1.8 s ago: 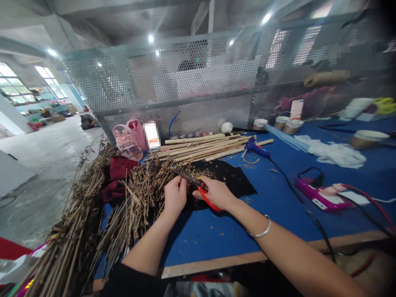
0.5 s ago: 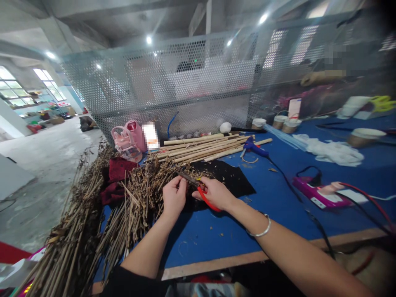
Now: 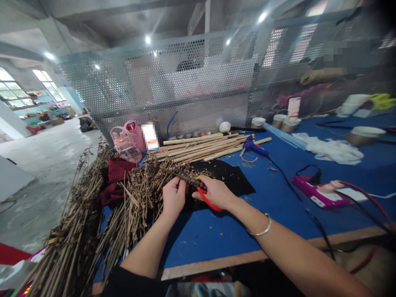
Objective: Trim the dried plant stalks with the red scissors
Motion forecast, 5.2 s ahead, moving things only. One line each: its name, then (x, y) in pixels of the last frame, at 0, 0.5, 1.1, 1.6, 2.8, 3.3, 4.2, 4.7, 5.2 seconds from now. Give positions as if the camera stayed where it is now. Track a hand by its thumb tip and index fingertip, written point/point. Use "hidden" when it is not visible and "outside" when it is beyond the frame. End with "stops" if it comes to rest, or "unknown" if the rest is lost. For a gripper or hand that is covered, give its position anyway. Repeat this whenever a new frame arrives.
red and yellow handled scissors: (199, 186) (204, 181) (209, 174) (206, 178) (209, 173) (211, 169) (207, 172) (211, 167) (209, 170)
thin dried plant stalks with pods: hidden hidden hidden hidden hidden (178, 176) (199, 178) (200, 174) (199, 182)
left hand: (184, 180)/(186, 188) (187, 181)/(188, 187) (172, 188)/(173, 182) (172, 186)/(173, 186) (180, 187)/(176, 176) (178, 178)/(176, 171) (199, 187)/(199, 175) (204, 194)/(209, 181) (194, 181)/(189, 171)
right hand: (193, 195)/(200, 188) (198, 188)/(205, 186) (203, 178)/(209, 180) (199, 182)/(207, 184) (201, 177)/(209, 180) (204, 173)/(213, 177) (198, 179)/(204, 179) (200, 177)/(204, 179) (199, 184)/(203, 180)

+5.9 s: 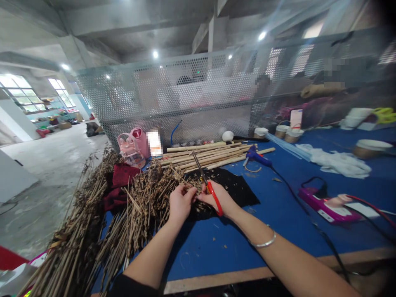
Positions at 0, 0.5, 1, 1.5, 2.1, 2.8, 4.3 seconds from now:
thin dried plant stalks with pods: (196, 191) (195, 190) (200, 185) (195, 193) (196, 193) (199, 194) (205, 209)
left hand: (197, 187)/(194, 188) (194, 188)/(195, 198) (190, 185)/(193, 188) (190, 182)/(180, 172) (182, 181)/(185, 189) unknown
right hand: (199, 197)/(204, 193) (198, 197)/(204, 192) (201, 190)/(208, 187) (202, 205)/(205, 199) (203, 201)/(206, 194) (210, 203)/(209, 196) (201, 201)/(205, 192)

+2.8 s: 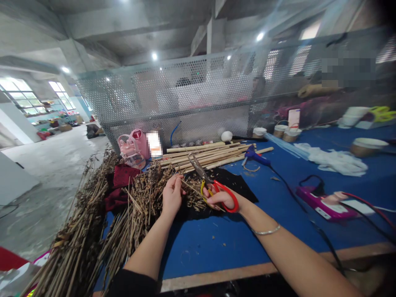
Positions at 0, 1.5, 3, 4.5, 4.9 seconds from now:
red and yellow handled scissors: (209, 181) (206, 190) (205, 193) (204, 192) (201, 192)
thin dried plant stalks with pods: (198, 193) (204, 208) (205, 210) (201, 207) (201, 210)
right hand: (209, 202)/(208, 195) (200, 200)/(204, 192) (198, 199)/(204, 193) (197, 200)/(206, 194) (195, 202)/(202, 190)

